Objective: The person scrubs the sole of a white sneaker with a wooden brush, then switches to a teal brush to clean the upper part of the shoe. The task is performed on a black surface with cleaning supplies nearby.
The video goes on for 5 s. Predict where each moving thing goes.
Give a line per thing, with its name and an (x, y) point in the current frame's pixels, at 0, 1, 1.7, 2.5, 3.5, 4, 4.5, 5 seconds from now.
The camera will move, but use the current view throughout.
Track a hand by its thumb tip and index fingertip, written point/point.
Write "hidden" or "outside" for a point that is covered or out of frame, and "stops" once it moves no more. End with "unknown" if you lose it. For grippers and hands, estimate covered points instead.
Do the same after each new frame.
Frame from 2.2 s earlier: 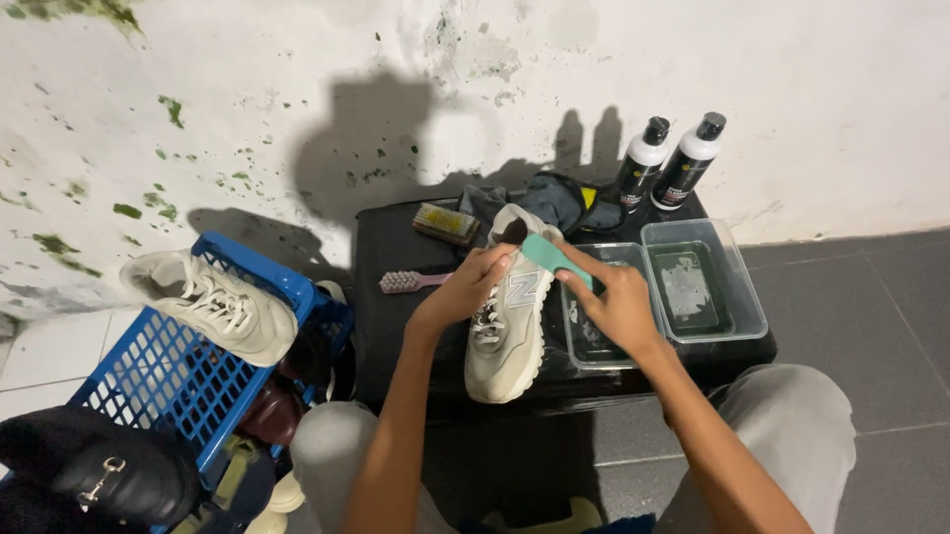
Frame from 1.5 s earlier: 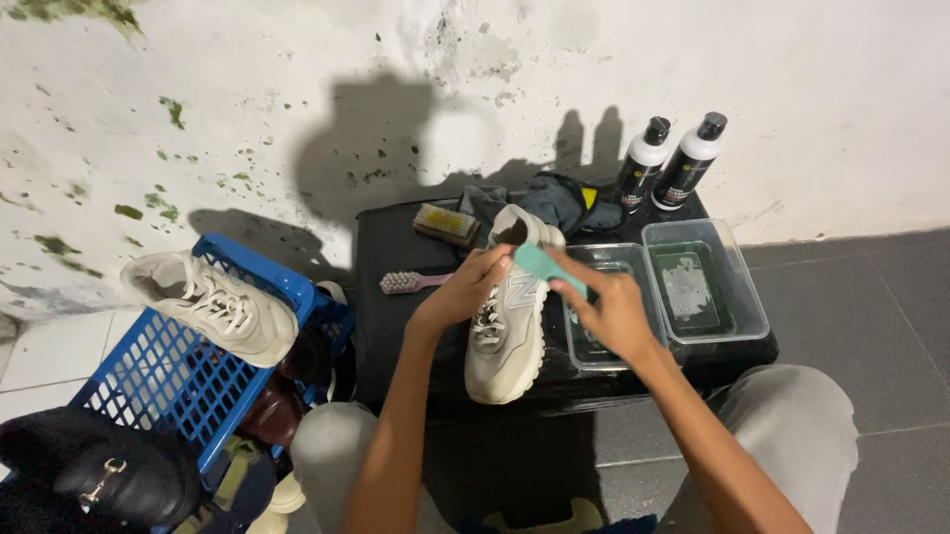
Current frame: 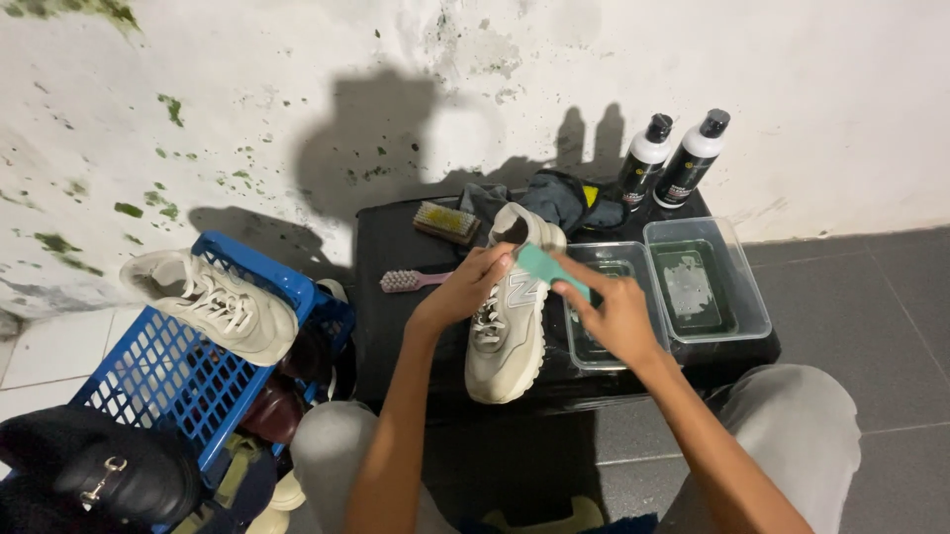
teal scrub brush: (552, 271) (560, 271) (554, 277) (545, 308) (562, 314) (561, 319) (556, 326) (567, 307)
right hand: (556, 287)/(553, 258) (570, 286)/(558, 260) (561, 294)/(550, 269) (553, 321)/(533, 290) (567, 325)/(543, 299) (567, 329)/(544, 301) (567, 338)/(542, 305) (573, 318)/(552, 291)

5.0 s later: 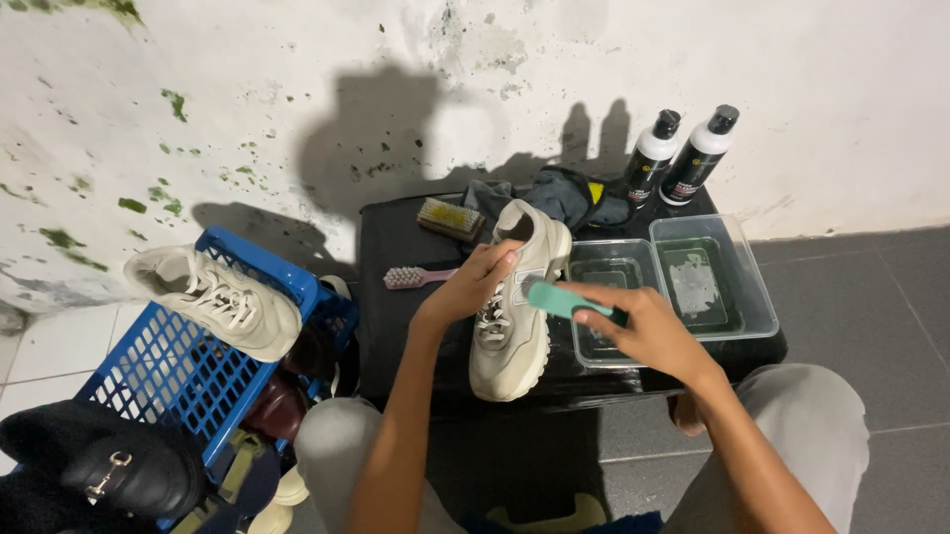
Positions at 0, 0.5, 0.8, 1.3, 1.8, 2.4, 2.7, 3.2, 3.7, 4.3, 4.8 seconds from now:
teal scrub brush: (572, 304) (565, 308) (562, 313) (574, 291) (567, 307) (563, 315) (565, 312) (566, 311) (548, 310) (556, 295) (551, 302)
right hand: (578, 315)/(557, 287) (575, 320)/(553, 293) (572, 323)/(548, 295) (581, 304)/(562, 275) (575, 318)/(554, 289) (572, 325)/(551, 296) (575, 323)/(553, 298) (574, 320)/(553, 295) (559, 322)/(539, 292) (563, 309)/(552, 281) (560, 317)/(542, 286)

